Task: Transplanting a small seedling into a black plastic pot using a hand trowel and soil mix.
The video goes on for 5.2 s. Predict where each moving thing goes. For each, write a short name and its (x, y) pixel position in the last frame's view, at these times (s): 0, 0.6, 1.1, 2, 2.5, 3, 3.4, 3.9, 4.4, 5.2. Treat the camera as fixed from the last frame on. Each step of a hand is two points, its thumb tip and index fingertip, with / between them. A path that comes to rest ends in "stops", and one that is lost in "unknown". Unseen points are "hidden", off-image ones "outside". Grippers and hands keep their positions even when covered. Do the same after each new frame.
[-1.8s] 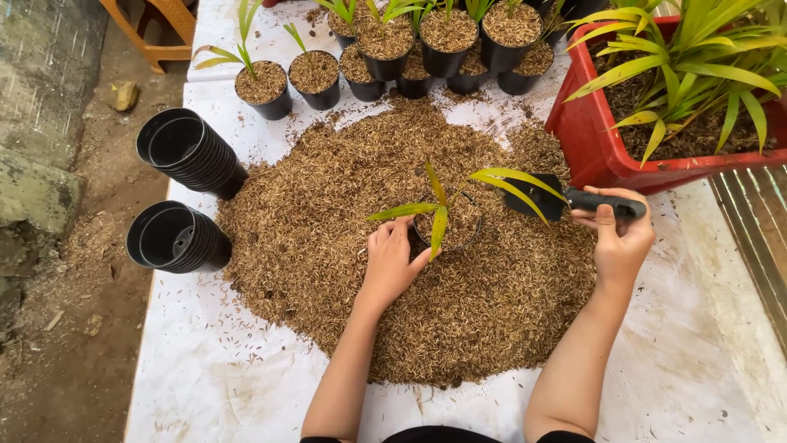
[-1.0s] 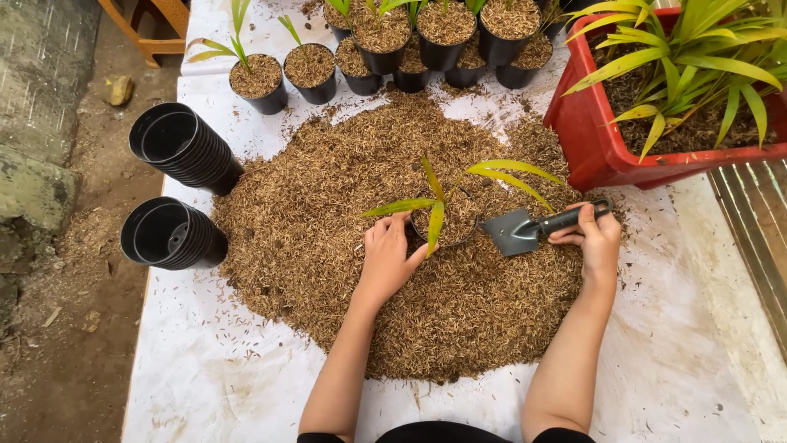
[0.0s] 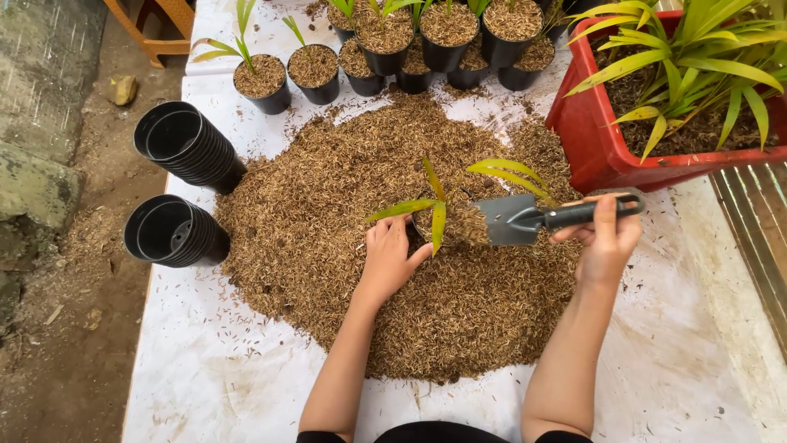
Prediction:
black hand trowel: (536, 219) (510, 189) (518, 186) (511, 217) (529, 214) (533, 196) (519, 197) (551, 192) (542, 205) (558, 221)
left hand: (435, 246)/(410, 214) (437, 247)/(404, 203) (435, 245)/(424, 199) (436, 245)/(404, 189) (441, 246)/(418, 205) (438, 245)/(418, 198) (439, 245)/(417, 197) (434, 246)/(418, 197) (434, 249)/(407, 198) (438, 248)/(405, 198)
right hand: (612, 198)/(591, 200) (574, 191)/(556, 183) (597, 197)/(579, 184) (594, 197)/(570, 195) (618, 204)/(591, 197) (613, 199)/(594, 191) (599, 197)/(579, 191) (620, 202)/(604, 192) (599, 200)/(587, 192) (640, 205)/(610, 201)

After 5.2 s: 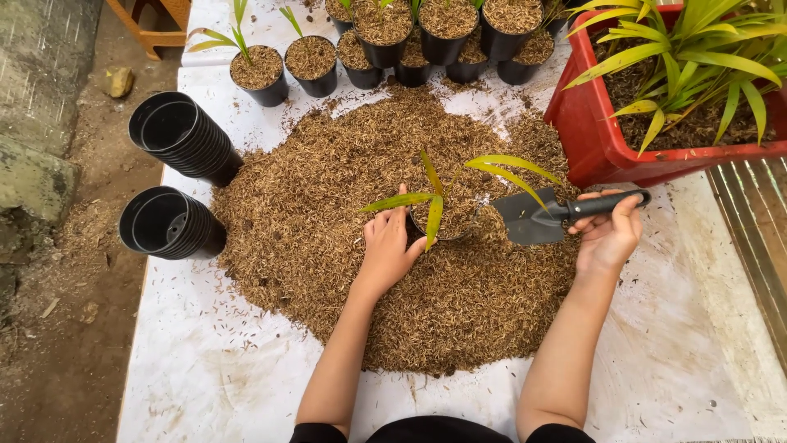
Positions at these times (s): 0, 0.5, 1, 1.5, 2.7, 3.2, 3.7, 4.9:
black hand trowel: (555, 214) (538, 202) (549, 197) (535, 194) (518, 206) (516, 209) (551, 187) (545, 197)
left hand: (435, 240)/(402, 190) (437, 240)/(404, 193) (434, 239)/(405, 189) (433, 239)/(415, 192) (435, 238)/(399, 193) (439, 239)/(403, 187) (440, 244)/(433, 222) (444, 241)/(430, 229)
right hand: (637, 198)/(607, 195) (623, 197)/(598, 187) (637, 204)/(614, 190) (624, 199)/(604, 187) (607, 194)/(584, 189) (602, 193)/(583, 188) (621, 196)/(609, 194) (612, 193)/(608, 184)

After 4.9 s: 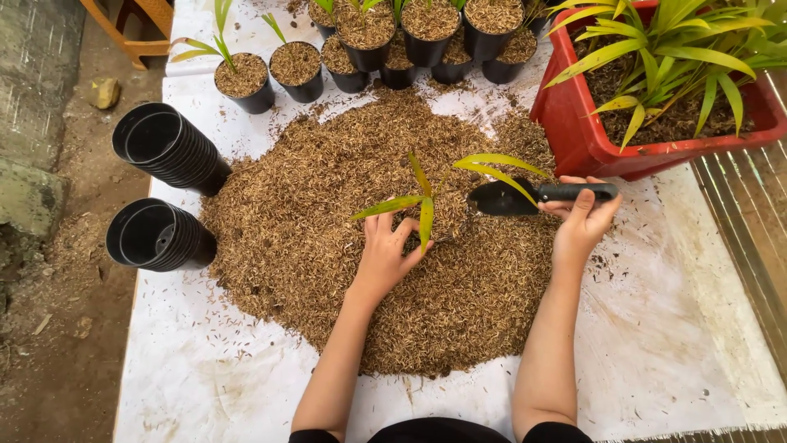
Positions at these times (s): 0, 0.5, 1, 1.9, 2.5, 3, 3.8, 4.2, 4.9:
black hand trowel: (531, 196) (523, 211) (551, 213) (488, 184) (517, 173) (520, 185) (493, 188) (495, 182) (482, 122)
left hand: (433, 243)/(418, 231) (394, 222)/(400, 220) (384, 223)/(397, 213) (405, 223)/(399, 191) (425, 242)/(399, 189) (427, 245)/(396, 186) (421, 238)/(397, 189) (421, 239)/(399, 189) (424, 240)/(402, 194)
right hand: (596, 190)/(591, 181) (582, 188)/(568, 187) (633, 198)/(612, 205) (572, 194)/(556, 185) (563, 192)/(570, 192) (530, 200)/(544, 197) (493, 209)/(505, 193) (485, 233)/(493, 203) (448, 167)/(464, 139)

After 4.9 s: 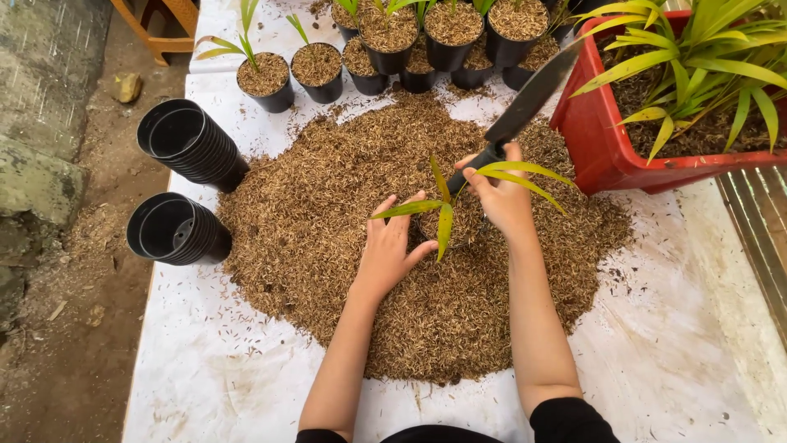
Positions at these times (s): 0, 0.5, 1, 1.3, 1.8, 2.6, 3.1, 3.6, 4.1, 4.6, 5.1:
black hand trowel: (504, 129) (474, 138) (472, 134) (485, 134) (462, 138) (485, 133) (502, 136) (546, 132) (517, 152) (525, 162) (530, 170)
right hand: (467, 173)/(485, 145) (443, 180)/(455, 148) (442, 181)/(452, 157) (449, 178)/(461, 155) (433, 188)/(446, 163) (455, 174)/(471, 153) (470, 180)/(484, 162) (496, 177)/(515, 153) (482, 192)/(501, 164) (483, 202)/(503, 173) (483, 212)/(498, 185)

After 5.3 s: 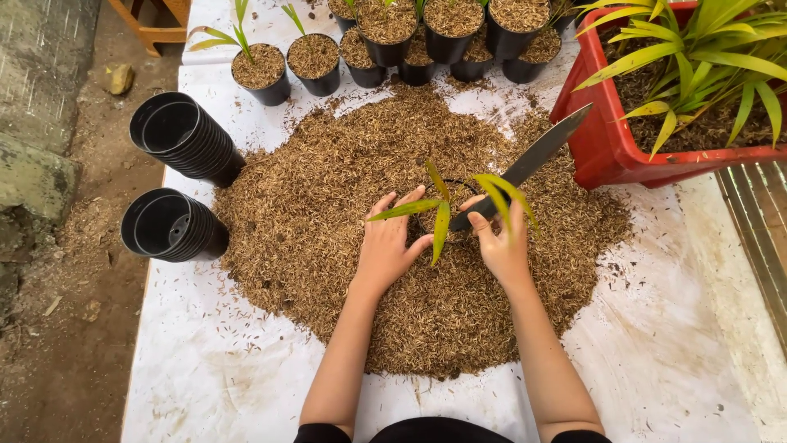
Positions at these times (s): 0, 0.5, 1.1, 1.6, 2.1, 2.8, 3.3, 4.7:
black hand trowel: (518, 172) (514, 164) (511, 167) (499, 174) (517, 128) (456, 133) (489, 131) (512, 234)
right hand: (472, 209)/(485, 183) (462, 205)/(476, 180) (457, 203)/(478, 182) (445, 206)/(464, 191) (472, 163)/(486, 149) (435, 180)/(445, 157) (459, 178)/(474, 153) (534, 267)/(515, 248)

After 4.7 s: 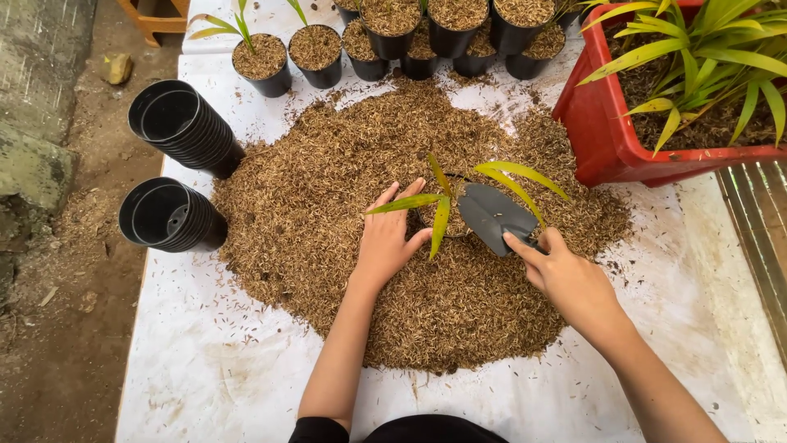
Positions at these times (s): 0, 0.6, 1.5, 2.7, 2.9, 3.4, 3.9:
black hand trowel: (510, 231) (506, 243) (504, 207) (490, 244) (490, 244) (520, 234) (469, 159)
left hand: (434, 233)/(417, 184) (433, 232)/(417, 182) (435, 232)/(420, 180) (438, 234)/(419, 184) (442, 236)/(421, 182) (433, 235)/(414, 179) (437, 235)/(388, 169)
right hand: (532, 265)/(513, 245) (531, 282)/(511, 257) (537, 234)/(519, 215) (516, 266)/(499, 246) (517, 268)/(498, 249) (549, 253)/(536, 225) (499, 179)/(486, 141)

